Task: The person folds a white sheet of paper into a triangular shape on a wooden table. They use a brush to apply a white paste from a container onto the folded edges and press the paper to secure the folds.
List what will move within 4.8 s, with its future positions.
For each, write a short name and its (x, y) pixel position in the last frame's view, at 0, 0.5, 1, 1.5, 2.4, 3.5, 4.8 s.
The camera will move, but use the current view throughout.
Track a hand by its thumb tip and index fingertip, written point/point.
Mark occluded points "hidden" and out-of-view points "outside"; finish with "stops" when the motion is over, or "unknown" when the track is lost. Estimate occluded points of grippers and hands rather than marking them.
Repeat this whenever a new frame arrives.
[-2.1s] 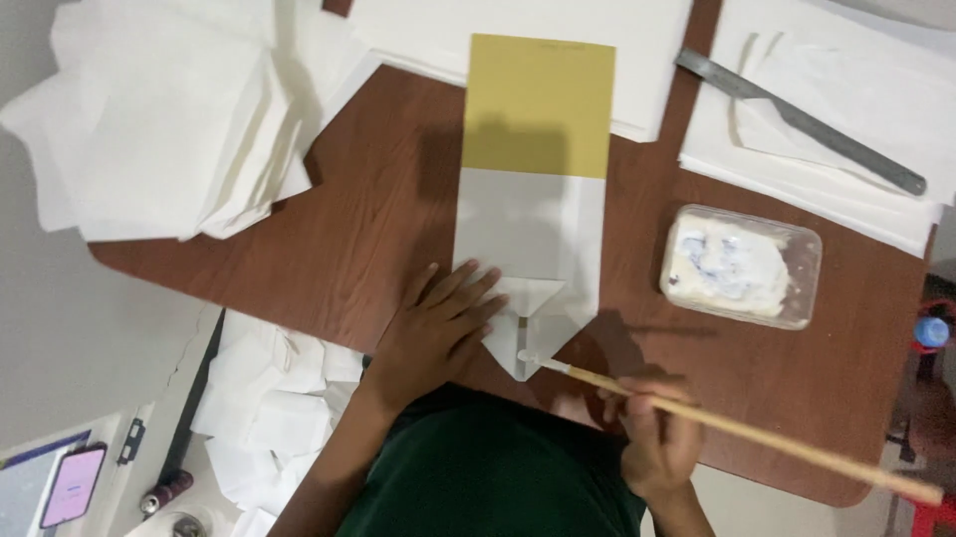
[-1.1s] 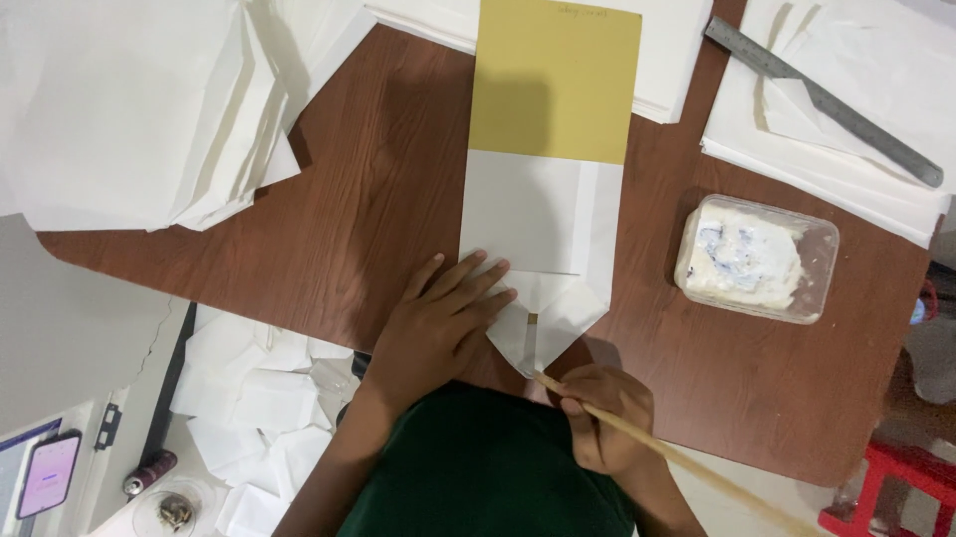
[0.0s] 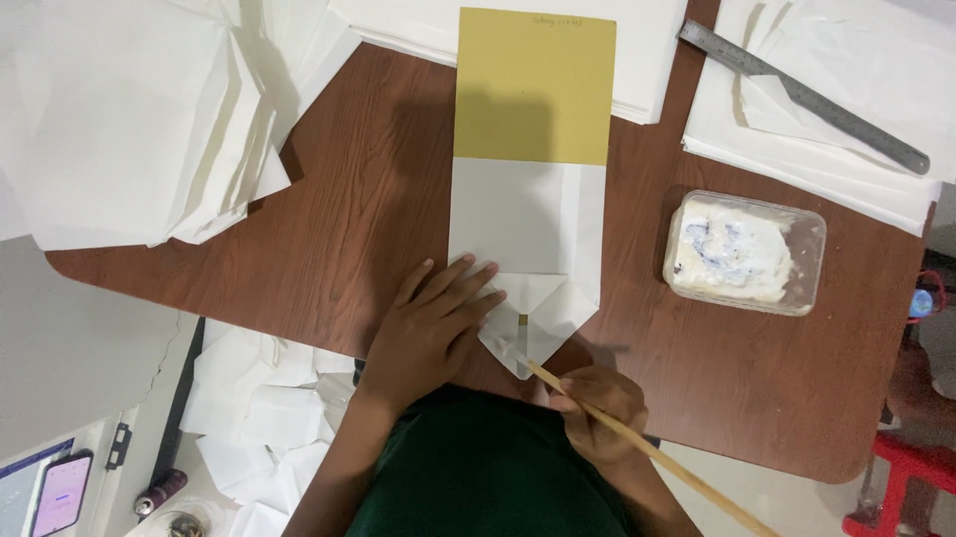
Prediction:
long wooden glue brush: (645, 446) (635, 457) (656, 452) (647, 449) (623, 470) (642, 468) (923, 434)
folded white paper bag: (526, 257) (525, 256) (525, 258) (526, 256) (525, 256) (525, 255) (514, 241)
left hand: (476, 317)/(503, 294) (477, 319)/(503, 295) (477, 318)/(503, 294) (479, 318)/(504, 293) (491, 324)/(505, 294) (498, 326)/(508, 293) (705, 312)/(722, 218)
right hand: (553, 398)/(558, 391) (539, 397)/(546, 407) (547, 389)/(563, 385) (536, 391)/(549, 394) (597, 448)/(597, 439) (595, 423)/(586, 422) (854, 370)/(833, 357)

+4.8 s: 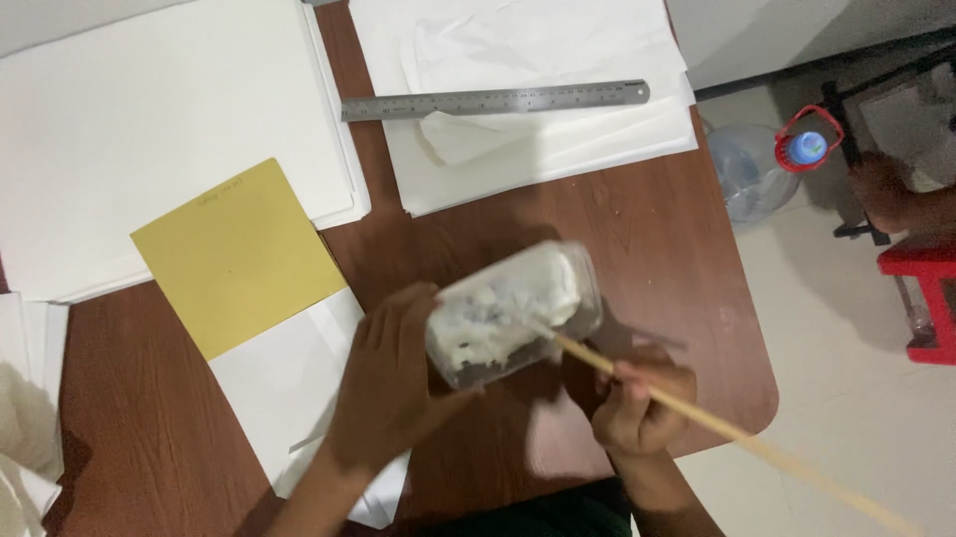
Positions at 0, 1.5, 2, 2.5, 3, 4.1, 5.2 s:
long wooden glue brush: (717, 425) (683, 450) (731, 462) (679, 467) (699, 375) outside outside
clear plastic tub of white paste: (512, 315) (506, 343) (509, 350) (508, 349) (521, 324) (517, 312) (517, 312)
folded white paper bag: (299, 400) (299, 400) (299, 400) (299, 400) (299, 400) (307, 418) (310, 420)
left hand: (486, 384)/(437, 298) (486, 425)/(434, 352) (487, 423)/(437, 357) (487, 426)/(435, 353) (510, 421)/(430, 313) (311, 496)/(317, 459) (311, 499)/(320, 460)
right hand: (632, 382)/(618, 369) (613, 407)/(600, 404) (624, 415)/(618, 418) (638, 430)/(630, 439) (657, 369)/(652, 388) outside (446, 532)/(451, 520)

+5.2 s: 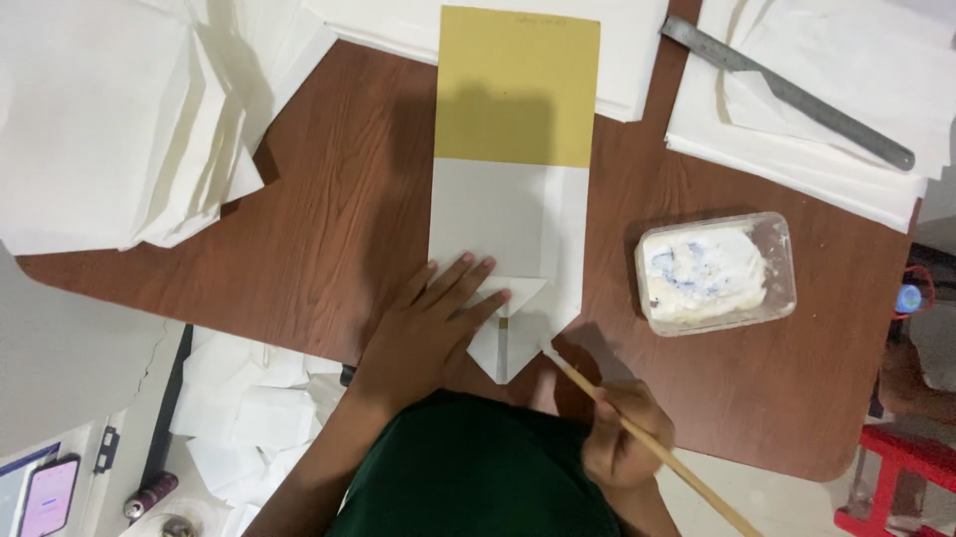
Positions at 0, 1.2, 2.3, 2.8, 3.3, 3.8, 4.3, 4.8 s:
long wooden glue brush: (654, 446) (657, 453) (645, 418) (608, 436) (602, 443) (596, 436) (594, 442) (715, 422)
left hand: (474, 323)/(507, 293) (458, 320)/(501, 286) (464, 314)/(498, 277) (467, 315)/(500, 280) (452, 313)/(500, 281) (447, 307)/(500, 281) (452, 311)/(499, 285) (464, 313)/(517, 282)
right hand: (603, 407)/(600, 402) (557, 402)/(556, 419) (616, 397)/(610, 395) (569, 405)/(552, 408) (540, 386)/(539, 399) (534, 379)/(533, 392) (571, 419)/(564, 421) (656, 384)/(643, 389)

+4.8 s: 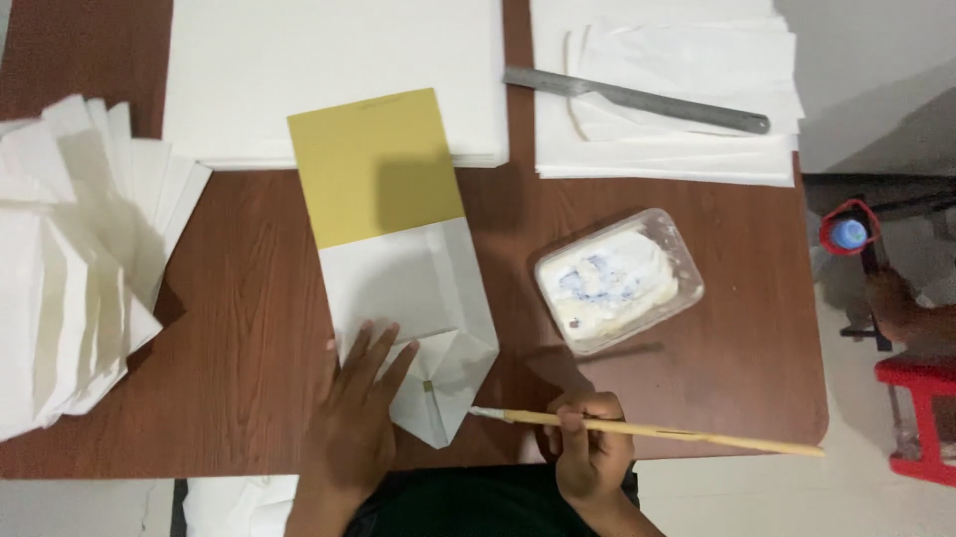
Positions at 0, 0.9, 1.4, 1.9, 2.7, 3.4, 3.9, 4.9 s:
long wooden glue brush: (645, 431) (630, 315) (647, 276) stops
folded white paper bag: (411, 321) (499, 272) (499, 272) (499, 272) (404, 349) (403, 323) (398, 316) (397, 312)
left hand: (376, 392)/(415, 349) (529, 303)/(576, 288) (580, 237)/(607, 236) (497, 280)/(524, 269) (395, 409)/(427, 374) (412, 425)/(408, 385) (402, 407)/(390, 411) (398, 403)/(420, 371)
right hand: (572, 411)/(566, 418) (783, 311)/(773, 331) (768, 293)/(767, 300) (790, 346)/(790, 358) (450, 452)/(447, 455) (441, 397)/(441, 397) (465, 391)/(467, 378) (459, 372)/(469, 373)

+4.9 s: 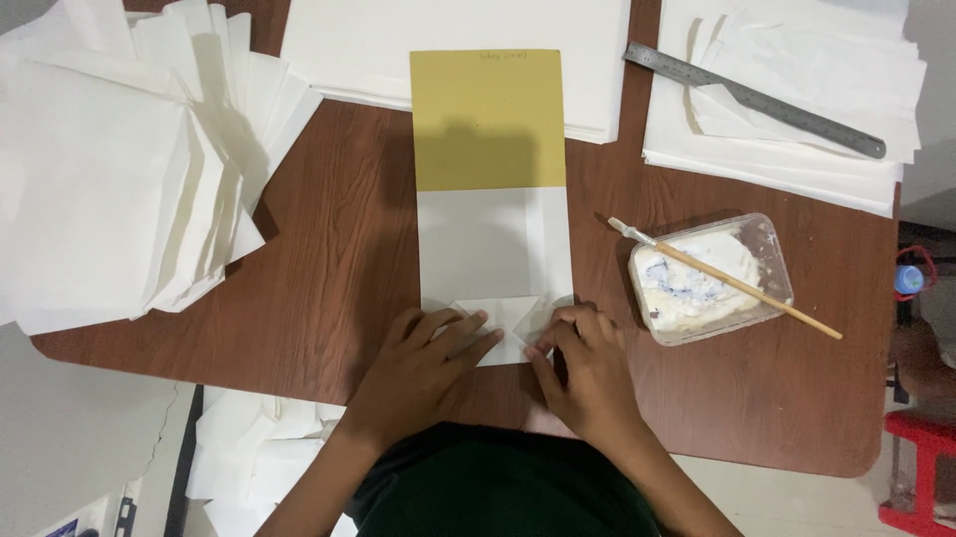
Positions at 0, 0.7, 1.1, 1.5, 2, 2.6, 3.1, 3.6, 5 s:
folded white paper bag: (494, 274) (497, 274) (499, 273) (502, 272) (508, 277) (535, 326) (545, 410) (675, 331) (50, 164)
yellow cardboard template: (488, 121) (488, 121) (488, 121) (488, 121) (488, 121) (488, 162) (311, 227) (250, 262) (508, 261)
left hand: (466, 364)/(496, 337) (490, 358)/(500, 335) (490, 342)/(494, 312) (483, 362)/(493, 349) (497, 359)/(498, 350) (498, 426)/(474, 387) (345, 340)/(335, 283) (240, 308)/(182, 271) (112, 275)/(168, 301)
right hand: (532, 345)/(542, 347) (521, 338)/(550, 314) (517, 339)/(540, 289) (536, 358)/(541, 349) (559, 389)/(566, 393) (527, 399)/(527, 380) (595, 478)/(604, 378) (701, 419)/(689, 425) (561, 311)/(539, 279)

